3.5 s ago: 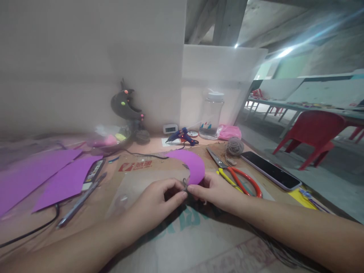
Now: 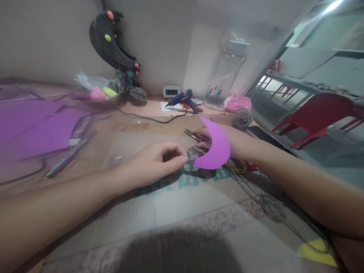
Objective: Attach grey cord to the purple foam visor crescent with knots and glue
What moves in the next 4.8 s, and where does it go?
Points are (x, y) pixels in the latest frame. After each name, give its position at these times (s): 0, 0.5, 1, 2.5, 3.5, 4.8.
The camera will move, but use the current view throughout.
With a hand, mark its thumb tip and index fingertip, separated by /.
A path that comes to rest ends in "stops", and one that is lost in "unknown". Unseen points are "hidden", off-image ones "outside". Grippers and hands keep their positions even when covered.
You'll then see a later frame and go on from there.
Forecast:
purple foam crescent: (220, 146) (215, 138) (213, 137) (210, 139) (211, 137) (215, 132)
small metal thread snips: (195, 136) (230, 99) (240, 136) (233, 151) (234, 149) (239, 141)
left hand: (188, 157)/(184, 165) (186, 154)/(183, 162) (186, 155)/(182, 162) (187, 159)/(183, 164) (189, 158)/(184, 163) (185, 149)/(180, 164)
right hand: (199, 145)/(193, 137) (226, 104)/(220, 109) (221, 138)/(221, 147) (208, 153)/(211, 159) (208, 151)/(212, 158) (213, 143)/(220, 153)

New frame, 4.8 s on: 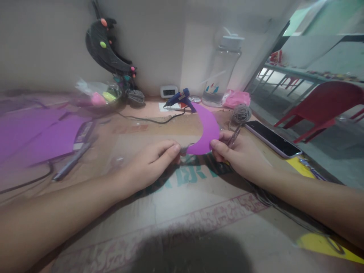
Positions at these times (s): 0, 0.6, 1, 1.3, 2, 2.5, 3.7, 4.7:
purple foam crescent: (210, 130) (209, 130) (208, 131) (202, 131) (198, 141) (198, 140) (201, 138) (197, 141)
small metal thread snips: (234, 136) (232, 137) (231, 137) (224, 145) (196, 159) stops
left hand: (181, 148)/(178, 163) (183, 155)/(179, 162) (183, 152)/(179, 164) (182, 147)/(176, 163) (183, 153)/(177, 168) (185, 154)/(180, 168) stops
right hand: (209, 140)/(216, 150) (208, 140)/(215, 149) (208, 140)/(214, 145) (220, 151)/(214, 136) (203, 161)/(194, 153) stops

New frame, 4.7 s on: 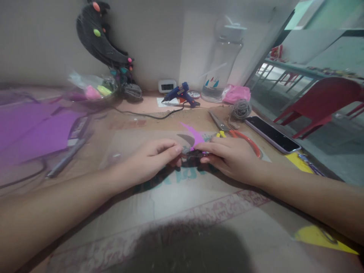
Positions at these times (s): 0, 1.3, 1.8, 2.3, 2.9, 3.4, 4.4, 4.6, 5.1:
purple foam crescent: (197, 136) (196, 135) (195, 135) (194, 137) (207, 132) (208, 132) (210, 128) (211, 129) (208, 128)
small metal thread snips: (197, 153) (197, 152) (197, 153) (197, 154) (226, 149) (230, 133) (229, 136) (224, 136) (204, 166)
left hand: (184, 148)/(180, 166) (183, 147)/(179, 165) (184, 149)/(181, 166) (184, 150)/(183, 168) (183, 146)/(181, 163) (183, 147)/(179, 164) (186, 156)/(182, 160) (183, 154)/(179, 159) (183, 160)/(180, 163)
right hand: (202, 158)/(195, 148) (202, 157)/(195, 147) (202, 157)/(195, 149) (202, 156)/(194, 151) (207, 151)/(211, 128) (209, 131)/(215, 135) (210, 132)/(217, 137) (228, 135)/(226, 130) (206, 172)/(200, 152)

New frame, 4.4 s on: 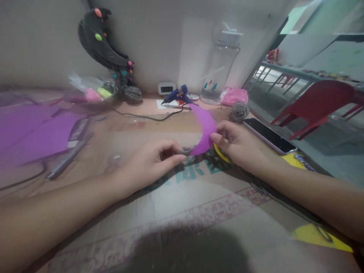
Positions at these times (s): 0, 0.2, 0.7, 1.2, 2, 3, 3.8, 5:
small metal thread snips: (227, 137) (222, 138) (203, 167) (197, 161) (197, 161) (199, 155) (198, 156) (201, 157)
grey cord: (187, 152) (185, 152) (185, 155) (187, 158) (188, 161) (187, 154) stops
left hand: (185, 157)/(182, 161) (183, 155)/(179, 160) (183, 161)/(179, 164) (183, 163)/(180, 166) (186, 168)/(182, 169) (181, 161)/(179, 162) stops
right hand: (209, 134)/(216, 138) (226, 137)/(224, 132) (205, 173)/(199, 153) (200, 162)/(198, 154) (199, 165)/(199, 156) (201, 158)/(201, 152) stops

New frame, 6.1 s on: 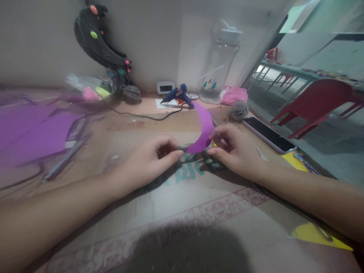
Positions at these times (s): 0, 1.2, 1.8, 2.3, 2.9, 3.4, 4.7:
purple foam crescent: (207, 128) (207, 130) (208, 131) (208, 136) (209, 130) (210, 131) (180, 150)
small metal thread snips: (221, 141) (224, 130) (222, 132) (222, 131) (221, 133) (219, 134) (202, 176)
grey cord: (184, 149) (184, 149) (186, 152) (188, 156) (186, 150) (186, 151) (164, 137)
left hand: (182, 153)/(179, 157) (183, 153)/(186, 148) (183, 154)/(188, 151) (185, 158)/(185, 160) (183, 152)/(181, 154) (182, 150)/(181, 158) (164, 127)/(163, 139)
right hand: (206, 149)/(210, 139) (210, 132)/(221, 143) (208, 136)/(217, 146) (207, 136)/(214, 146) (207, 138)/(216, 145) (207, 140)/(212, 144) (210, 165)/(191, 160)

